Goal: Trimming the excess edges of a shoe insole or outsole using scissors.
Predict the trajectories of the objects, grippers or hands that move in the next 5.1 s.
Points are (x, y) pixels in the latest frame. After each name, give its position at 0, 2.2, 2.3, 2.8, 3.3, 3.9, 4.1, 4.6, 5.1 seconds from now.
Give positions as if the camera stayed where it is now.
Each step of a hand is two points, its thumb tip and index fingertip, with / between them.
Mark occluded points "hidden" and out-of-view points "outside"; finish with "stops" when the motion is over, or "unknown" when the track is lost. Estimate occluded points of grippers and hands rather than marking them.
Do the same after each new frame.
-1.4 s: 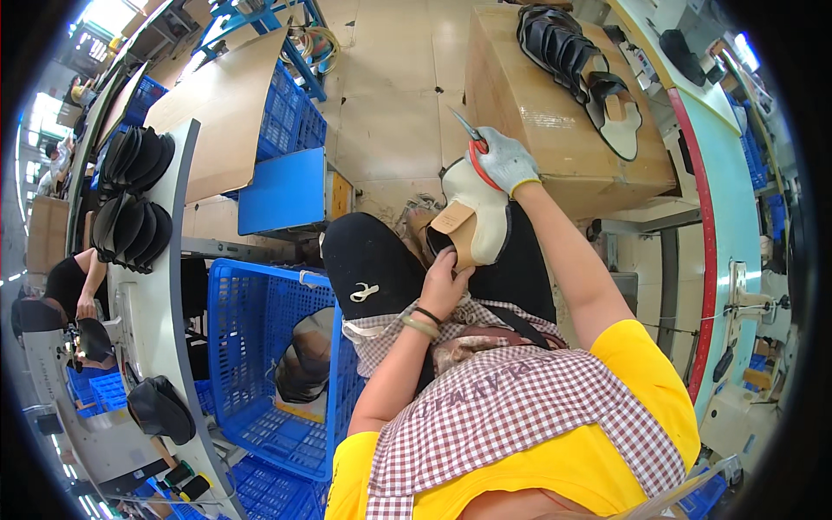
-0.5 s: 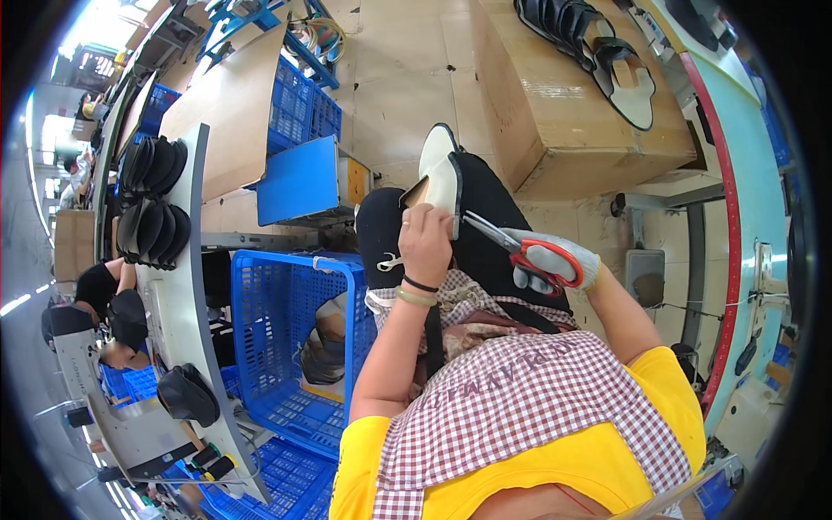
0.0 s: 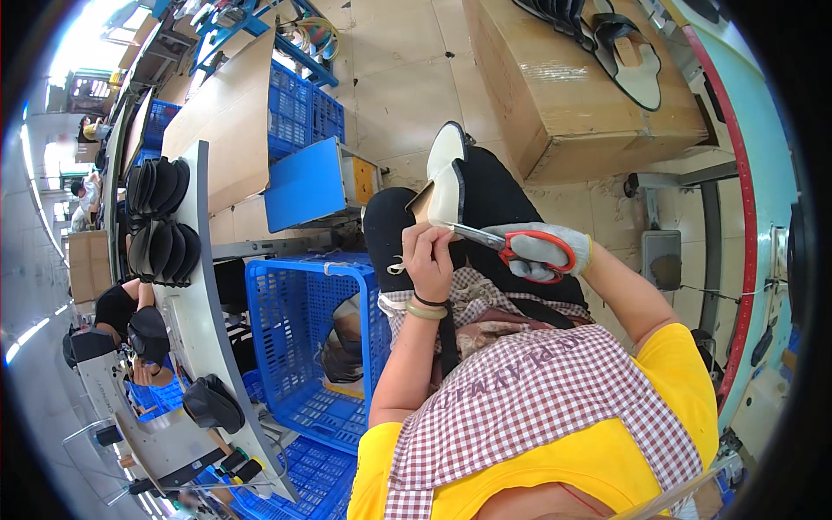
red-handled scissors: (504, 243) (521, 267) (518, 271) (520, 268) (521, 259) (500, 237) (499, 234) (511, 239) (506, 245)
black shoe upper with cream lining: (443, 186) (470, 222) (460, 227) (470, 221) (476, 222) (472, 217) (471, 218) (487, 220) (489, 217)
left hand: (445, 233)/(443, 232) (455, 309)/(453, 309) (440, 275)/(437, 276) (482, 251)/(477, 254) (494, 256)/(490, 257) (508, 274)/(503, 274) (478, 243)/(459, 230) (456, 219)/(460, 215) (464, 200)/(468, 204)
right hand: (513, 240)/(486, 238) (532, 265)/(518, 253) (530, 268)/(513, 255) (529, 262)/(513, 253) (526, 255)/(515, 246) (493, 224)/(498, 238) (502, 228)/(496, 230) (527, 226)/(512, 253) (510, 242)/(500, 240)

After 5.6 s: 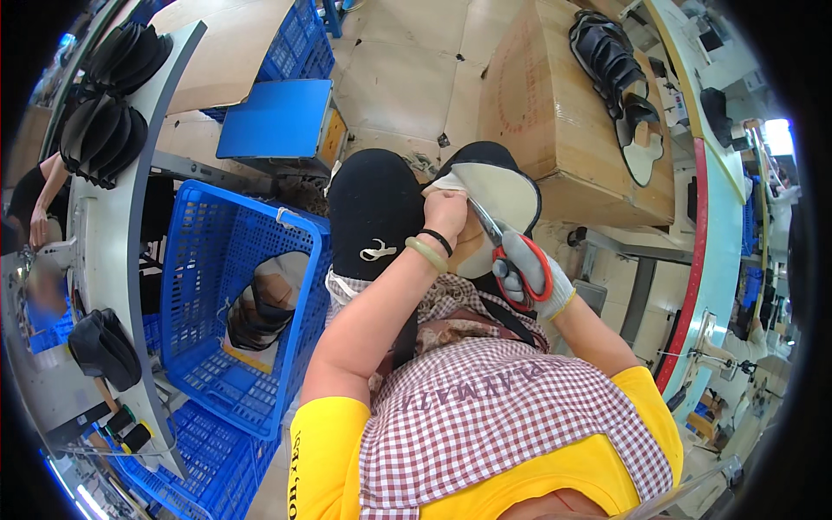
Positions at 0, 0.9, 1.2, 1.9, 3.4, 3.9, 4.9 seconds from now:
red-handled scissors: (501, 243) (503, 238) (509, 227) (487, 217) (462, 239) (512, 270) (531, 249)
black shoe upper with cream lining: (484, 214) (482, 216) (478, 217) (477, 207) (442, 184) (480, 219) (485, 220)
left hand: (463, 190)/(466, 204) (465, 205)/(461, 213) (469, 205)/(466, 214) (469, 224)/(463, 231) (433, 225)/(433, 230) (484, 276)/(480, 278) (482, 262)/(487, 233)
right hand: (508, 238)/(494, 237) (507, 245)/(495, 230) (519, 225)/(508, 235) (497, 203)/(488, 226) (489, 242)/(452, 227) (537, 267)/(493, 264) (520, 258)/(521, 228)

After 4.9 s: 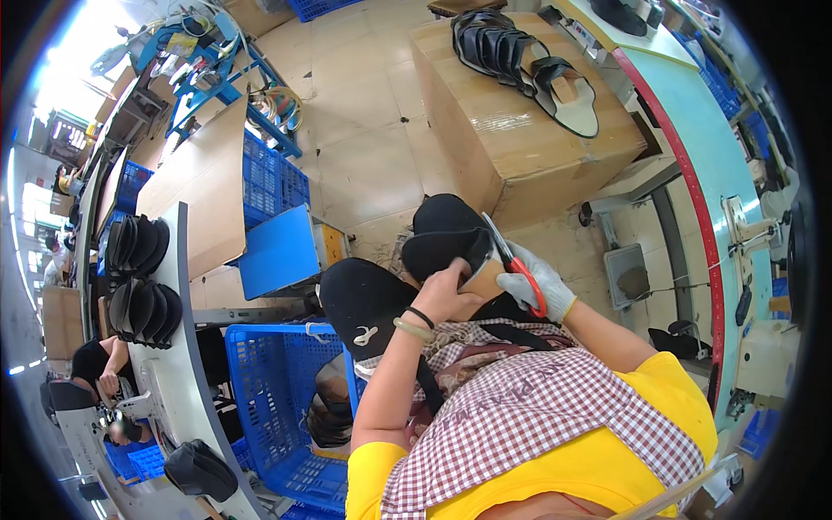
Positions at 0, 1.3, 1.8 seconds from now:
red-handled scissors: (511, 263) (536, 202) (623, 142)
black shoe upper with cream lining: (462, 260) (472, 210) (592, 124)
left hand: (478, 296)/(472, 268) (412, 202)/(405, 177) (370, 251)/(366, 233)
right hand: (502, 277)/(496, 250) (523, 208)/(530, 167) (610, 140)/(619, 129)

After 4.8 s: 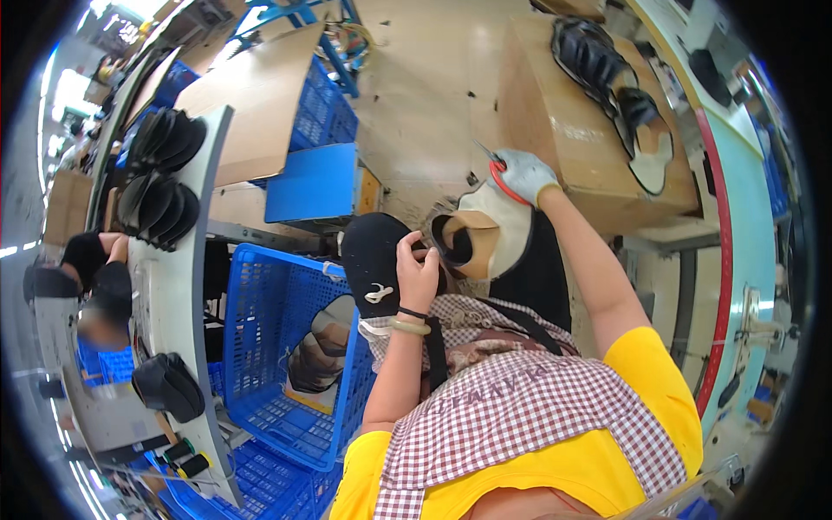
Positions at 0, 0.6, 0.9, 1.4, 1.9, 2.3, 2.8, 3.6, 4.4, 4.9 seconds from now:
red-handled scissors: (498, 169) (545, 151) (533, 249) (513, 279) (505, 282) (510, 290) (508, 293) (523, 290) (516, 286) (521, 275)
black shoe upper with cream lining: (481, 234) (455, 225) (455, 226) (458, 229) (464, 226) (472, 231) (469, 238) (485, 236) (478, 231) (476, 233)
left hand: (433, 249)/(426, 235) (458, 258)/(461, 257) (457, 257)/(443, 238) (457, 267)/(455, 264) (462, 266)/(458, 263) (470, 267)/(472, 270) (491, 291)/(490, 290) (471, 318)/(469, 312) (479, 269)/(476, 271) (481, 258)/(471, 253)
right hand: (493, 169)/(497, 160) (526, 152)/(533, 143) (534, 258)/(524, 231) (527, 275)/(495, 274) (514, 274)/(496, 285) (523, 280)/(499, 283) (521, 285)/(501, 280) (535, 287)/(519, 281) (528, 283)/(512, 274) (538, 266)/(510, 269)

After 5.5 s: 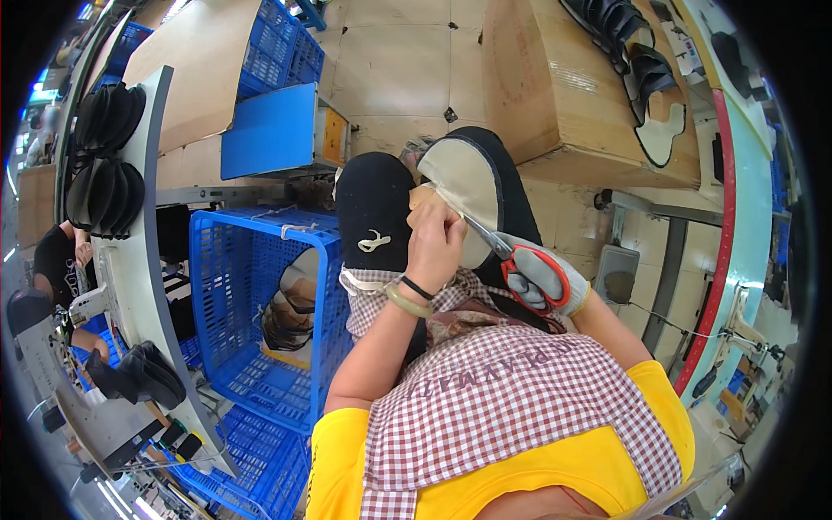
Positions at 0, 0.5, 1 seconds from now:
left hand: (460, 224)/(453, 226) (469, 235)/(463, 235) (475, 255)/(472, 251)
right hand: (523, 251)/(498, 239) (513, 248)/(495, 237) (505, 235)/(493, 245)

